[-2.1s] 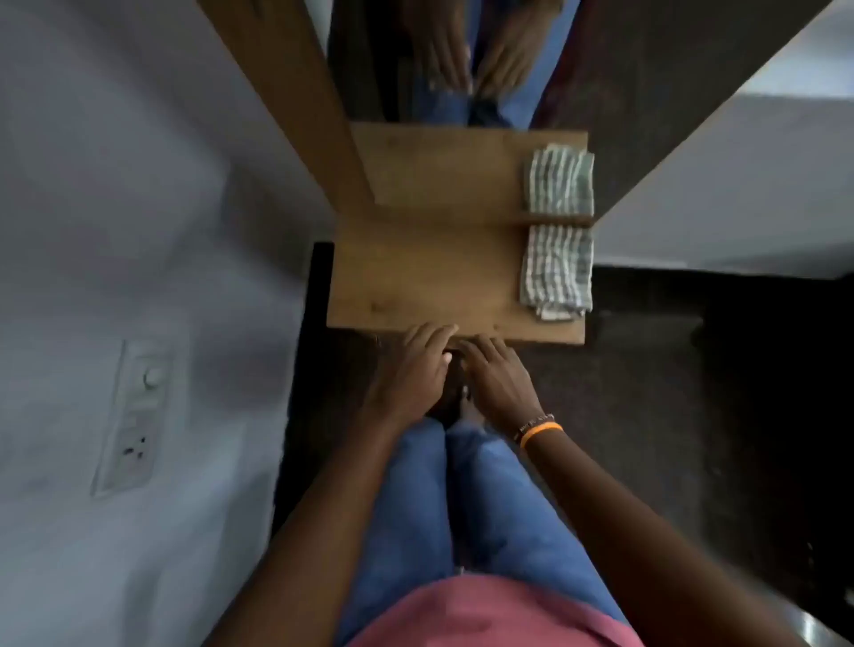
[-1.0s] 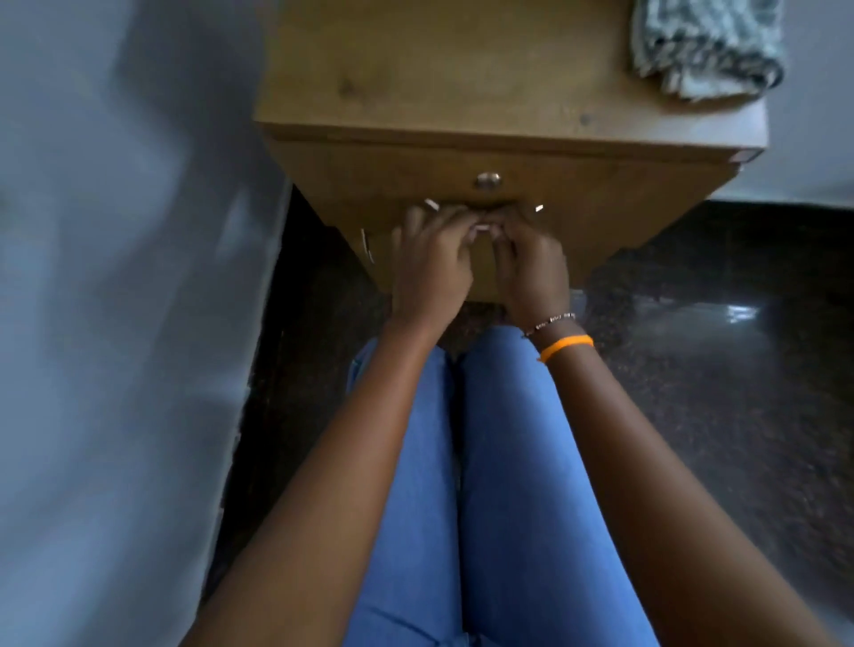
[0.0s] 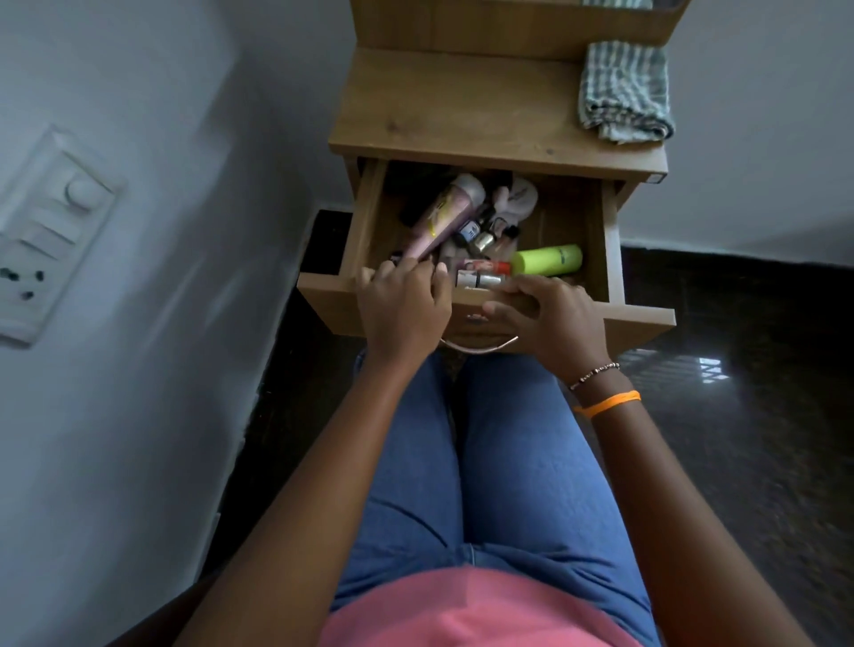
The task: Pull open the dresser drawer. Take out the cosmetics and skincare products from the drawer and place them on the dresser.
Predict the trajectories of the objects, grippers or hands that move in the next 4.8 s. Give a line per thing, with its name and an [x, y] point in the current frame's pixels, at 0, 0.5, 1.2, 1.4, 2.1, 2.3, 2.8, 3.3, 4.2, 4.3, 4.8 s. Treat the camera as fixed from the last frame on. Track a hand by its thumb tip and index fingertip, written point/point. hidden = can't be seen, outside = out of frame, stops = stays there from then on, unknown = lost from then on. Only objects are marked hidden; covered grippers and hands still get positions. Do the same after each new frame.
wooden dresser drawer: [483, 260] [482, 280] [483, 273] stops
pink Vaseline lotion tube: [442, 220] [442, 220] [432, 236] [439, 235] [538, 85] [544, 98] [550, 104] stops
clear plastic box of press-on nails: [460, 260] [460, 260] [460, 260] [460, 260] [460, 260] [460, 260] [460, 260] [460, 260] [481, 277] [482, 275] [467, 270]
black-capped nail polish with pale blue label: [472, 228] [472, 228] [472, 228] [472, 228] [472, 228] [472, 228] [472, 228] [470, 257] [502, 255] [505, 255] [519, 254]
glitter nail polish with metallic cap: [487, 237] [487, 237] [487, 237] [487, 237] [487, 237] [487, 237] [487, 237] [486, 267] hidden hidden hidden
left hand: [435, 269]/[428, 298] [432, 287]/[424, 309] [413, 247]/[407, 258] [420, 238]/[417, 234] [446, 250]/[454, 252] [446, 252]/[456, 254] [445, 253]/[443, 236] [449, 254]/[450, 245] [460, 243]/[452, 222] [464, 238]/[451, 219] [447, 215]/[444, 210]
right hand: [484, 304]/[494, 288] [485, 310]/[504, 326] [481, 239]/[482, 235] [449, 236]/[454, 247] [562, 154]/[571, 86] [537, 161]/[528, 128] [524, 217]/[514, 228] [478, 277]/[463, 232] [533, 241]/[532, 222] [534, 248]/[535, 223] [528, 252]/[524, 237]

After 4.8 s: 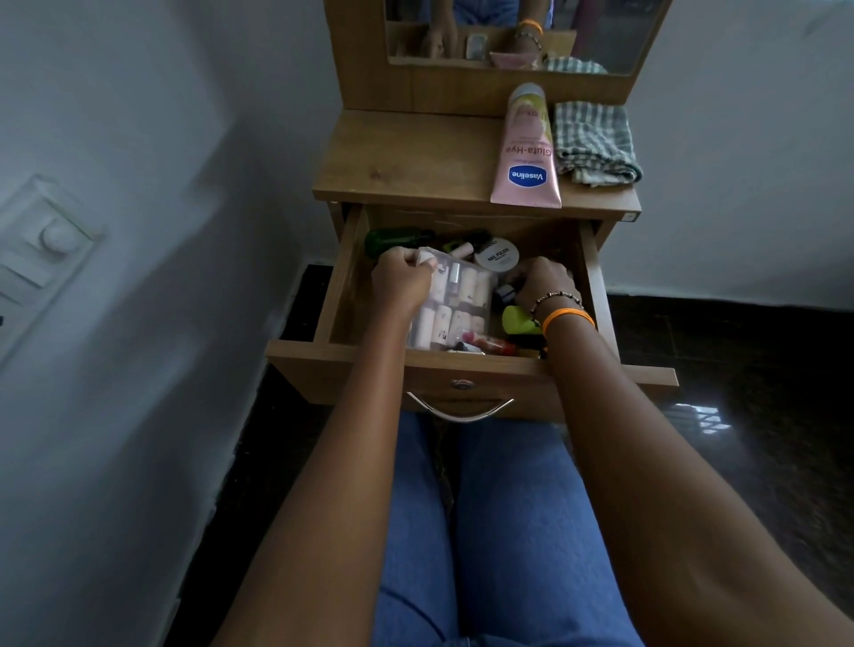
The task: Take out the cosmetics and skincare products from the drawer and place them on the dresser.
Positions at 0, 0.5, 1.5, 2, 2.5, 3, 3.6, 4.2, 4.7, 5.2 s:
clear plastic box of press-on nails: [451, 302] [442, 280] [448, 137] [425, 131] stops
slim pink bottle with frosted cap: [443, 263] [443, 263] [443, 263] [443, 263] [439, 271] [447, 245] [506, 99] [498, 97] stops
lime green cylindrical bottle: [523, 320] [523, 320] [523, 320] [523, 320] [523, 320] [523, 320] [523, 320] [523, 320] [527, 317] [421, 149]
left hand: [431, 255]/[428, 251] [418, 228]/[416, 223] [418, 229]/[428, 216] [428, 245]/[436, 240] [416, 274]/[420, 254] [437, 276]/[438, 254] [446, 257]/[450, 251] [447, 262]/[453, 260] [441, 270]/[452, 263] [396, 254]/[407, 220]
right hand: [514, 292]/[509, 278] [473, 260]/[476, 254] [465, 139]/[497, 133] [481, 160]/[484, 141] [470, 276]/[457, 249] [451, 250]/[460, 236] [511, 108]/[526, 66] [517, 116]/[527, 72] [536, 317]/[516, 301] [422, 173]/[431, 116]

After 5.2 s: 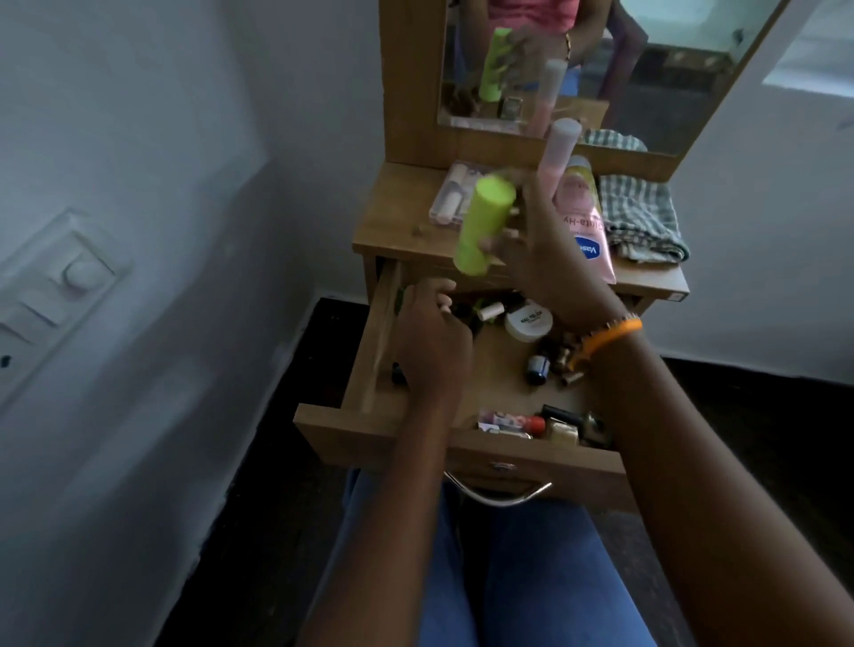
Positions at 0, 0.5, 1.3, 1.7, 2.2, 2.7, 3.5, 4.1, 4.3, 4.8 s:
lime green cylindrical bottle: [484, 224] [411, 171] stops
round white jar: [528, 320] [528, 320] [520, 319] [516, 344] [502, 292] [471, 193] [479, 193] stops
dark nail polish with pale pink cap: [499, 307] [499, 307] [499, 307] [499, 307] [499, 307] [499, 307] [495, 254] [490, 223] stops
left hand: [436, 318]/[451, 284] [442, 319]/[457, 293] [456, 363]/[457, 332] [456, 366]/[459, 331] [459, 345]/[465, 324] [455, 349]/[465, 325] [452, 308]/[461, 284] [480, 327]/[482, 316] [479, 324]/[476, 312] [476, 312]/[474, 305]
right hand: [477, 243]/[490, 187] [413, 185]/[415, 132] [512, 328]/[538, 290] [503, 343]/[528, 330] [488, 312]/[512, 278] [488, 210]/[478, 200] [497, 248]/[502, 236] [560, 238]/[563, 246] [537, 345]/[555, 350] [529, 363]/[546, 339]

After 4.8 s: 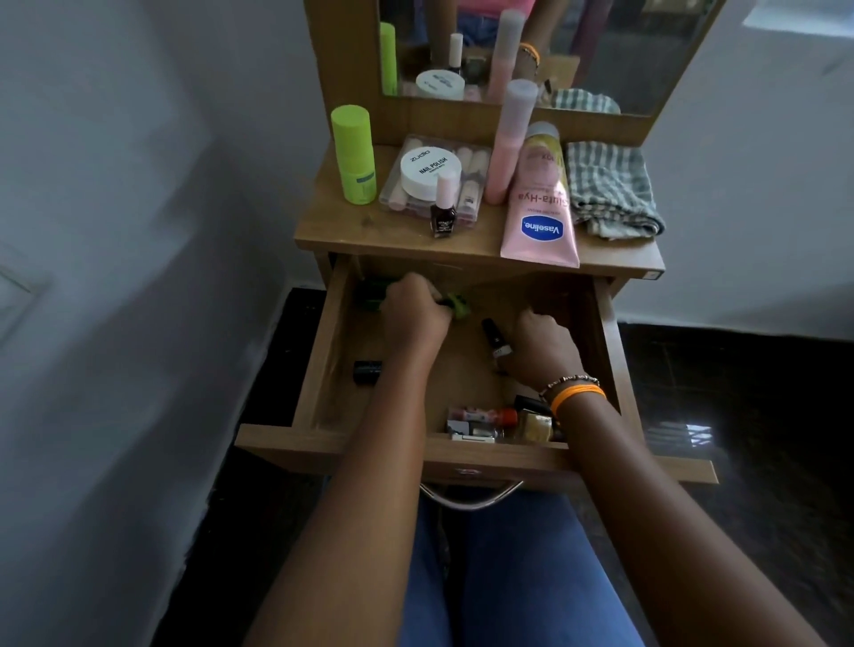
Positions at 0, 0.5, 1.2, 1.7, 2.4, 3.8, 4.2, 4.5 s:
green nail polish with black cap: [451, 306] [380, 221] [401, 197] stops
black-capped nail polish with pale blue label: [498, 341] [476, 212] stops
glitter nail polish with metallic cap: [530, 344] [530, 344] [526, 337] [523, 332] [496, 277] hidden hidden hidden
black makeup stick: [371, 372] [371, 372] [371, 372] [415, 364] [434, 302] [347, 190] stops
left hand: [441, 302]/[438, 295] [378, 200]/[387, 180] [403, 190]/[389, 163] [421, 384]/[432, 353] [448, 287]/[453, 269] [335, 253]/[349, 247] [349, 257]/[376, 257] [353, 257]/[378, 258]
right hand: [499, 354]/[517, 325] [467, 234]/[477, 206] [458, 233]/[490, 202] [529, 315]/[516, 308] [489, 288]/[502, 251] [353, 176]/[330, 148] [354, 154]/[329, 136] [356, 156]/[325, 127]

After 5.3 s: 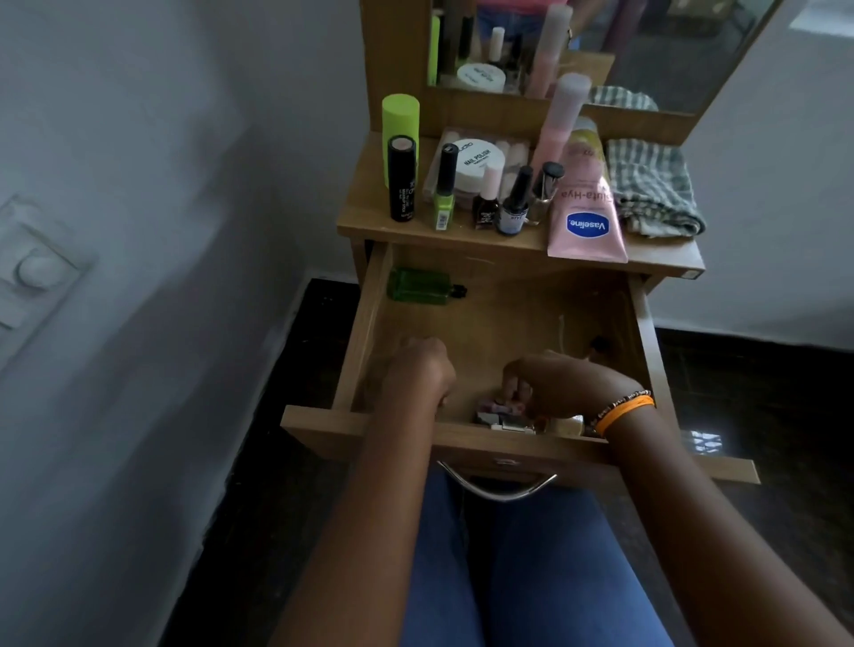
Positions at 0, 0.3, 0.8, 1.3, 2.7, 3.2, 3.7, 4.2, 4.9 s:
pink lip gloss with red cap: [504, 406] [493, 374] [491, 81] [429, 120] hidden [426, 130] stops
dark nail polish with rose-gold cap: [441, 367] [446, 355] [445, 295] [437, 269] [438, 265] [436, 261] [445, 235] [459, 41] [468, 97]
left hand: [437, 381]/[435, 374] [451, 346]/[446, 320] [449, 275]/[441, 246] [458, 275]/[446, 250] [451, 269]/[442, 241] [458, 263]/[441, 240] [459, 239]/[438, 215] [444, 262]/[457, 258] [457, 269]/[467, 264]
right hand: [526, 409]/[504, 399] [509, 379]/[494, 373] [491, 81]/[486, 45] [431, 109]/[423, 86] [427, 118]/[426, 111] [459, 73]/[440, 59] [461, 249]/[438, 222] [456, 70]/[464, 49] [475, 106]/[481, 91]

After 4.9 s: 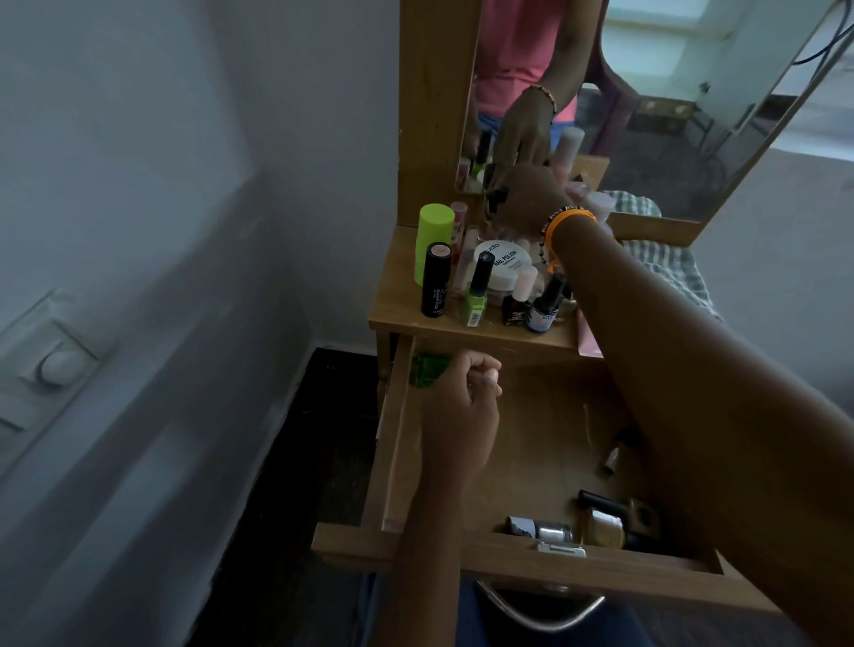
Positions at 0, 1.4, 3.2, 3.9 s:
small peach bottle with black cap: [614, 456] [572, 407] [542, 230] [544, 243]
silver nail polish bottle: [538, 530] [557, 511] [544, 404] [522, 351]
left hand: [492, 366]/[501, 361] [549, 516]/[546, 503] [552, 395]/[544, 381] [536, 376]/[512, 348]
right hand: [500, 209]/[504, 195] [574, 416]/[561, 374] [543, 212]/[539, 192] [526, 356]/[507, 339]

